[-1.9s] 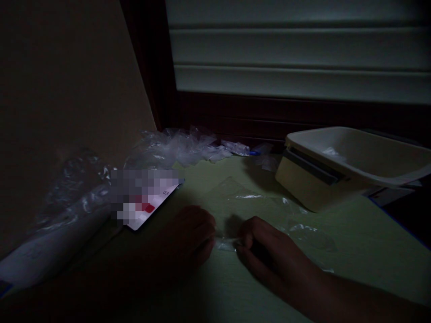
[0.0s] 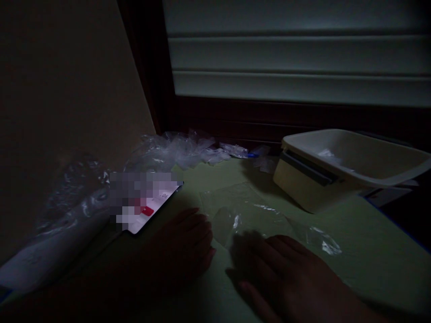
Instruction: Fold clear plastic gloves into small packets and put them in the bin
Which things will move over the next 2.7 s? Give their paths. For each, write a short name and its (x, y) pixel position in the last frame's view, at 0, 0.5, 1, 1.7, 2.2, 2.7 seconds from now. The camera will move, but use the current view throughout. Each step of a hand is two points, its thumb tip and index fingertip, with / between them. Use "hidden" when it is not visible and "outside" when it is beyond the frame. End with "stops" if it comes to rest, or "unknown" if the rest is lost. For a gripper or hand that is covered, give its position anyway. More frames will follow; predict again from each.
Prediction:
clear plastic glove: (259, 226) (259, 230) (257, 228) (256, 236) (256, 248) (262, 240)
left hand: (214, 245)/(211, 247) (218, 258)/(217, 255) (223, 259)/(220, 248) (219, 261)/(214, 257) (220, 256)/(213, 255) (225, 260)/(229, 255)
right hand: (243, 274)/(240, 265) (234, 286)/(223, 260) (231, 287)/(223, 240) (224, 280)/(217, 233) (249, 258)/(236, 240) (257, 284)/(262, 279)

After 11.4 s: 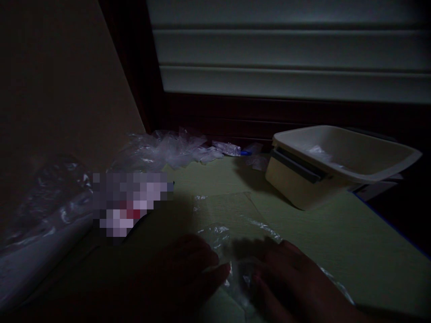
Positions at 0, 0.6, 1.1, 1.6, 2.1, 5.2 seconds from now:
left hand: (219, 286)/(230, 276) (218, 299)/(211, 309) (222, 285)/(217, 275) (226, 300)/(225, 281) (227, 302)/(222, 282) unknown
right hand: (262, 275)/(254, 284) (263, 280)/(241, 253) (251, 295)/(229, 288) (255, 296)/(228, 278) (259, 301)/(246, 263) (249, 292)/(237, 282)

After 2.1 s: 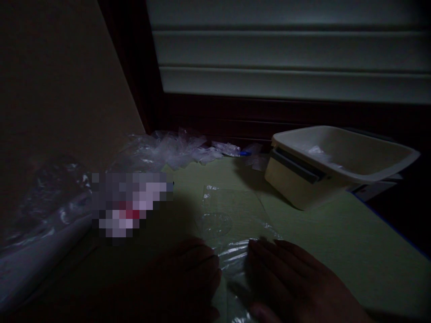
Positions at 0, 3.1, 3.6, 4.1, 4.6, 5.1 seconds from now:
right hand: (259, 301)/(246, 263) (249, 292)/(236, 282) (245, 300)/(236, 280) (258, 286)/(232, 275) (256, 283)/(241, 271) (255, 268)/(253, 284)

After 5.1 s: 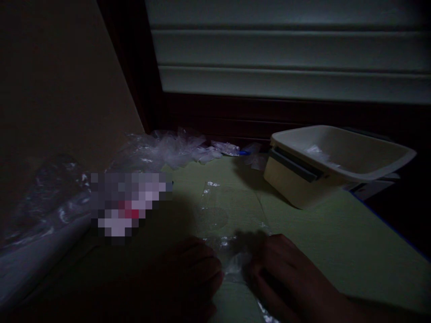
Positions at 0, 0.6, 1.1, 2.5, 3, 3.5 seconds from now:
left hand: (222, 298)/(223, 282) (219, 291)/(222, 287) (224, 296)/(216, 295) (223, 298)/(213, 303) (222, 296)/(217, 292) (217, 277)/(211, 279)
right hand: (253, 266)/(252, 281) (244, 290)/(226, 280) (245, 307)/(223, 278) (237, 303)/(217, 268) (242, 278)/(229, 237) (251, 283)/(235, 259)

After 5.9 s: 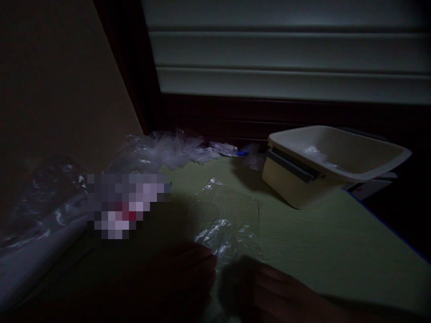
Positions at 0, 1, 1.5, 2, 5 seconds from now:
right hand: (237, 322)/(224, 322) (251, 260)/(239, 262) (245, 284)/(230, 276) (240, 300)/(226, 274) (254, 289)/(231, 276)

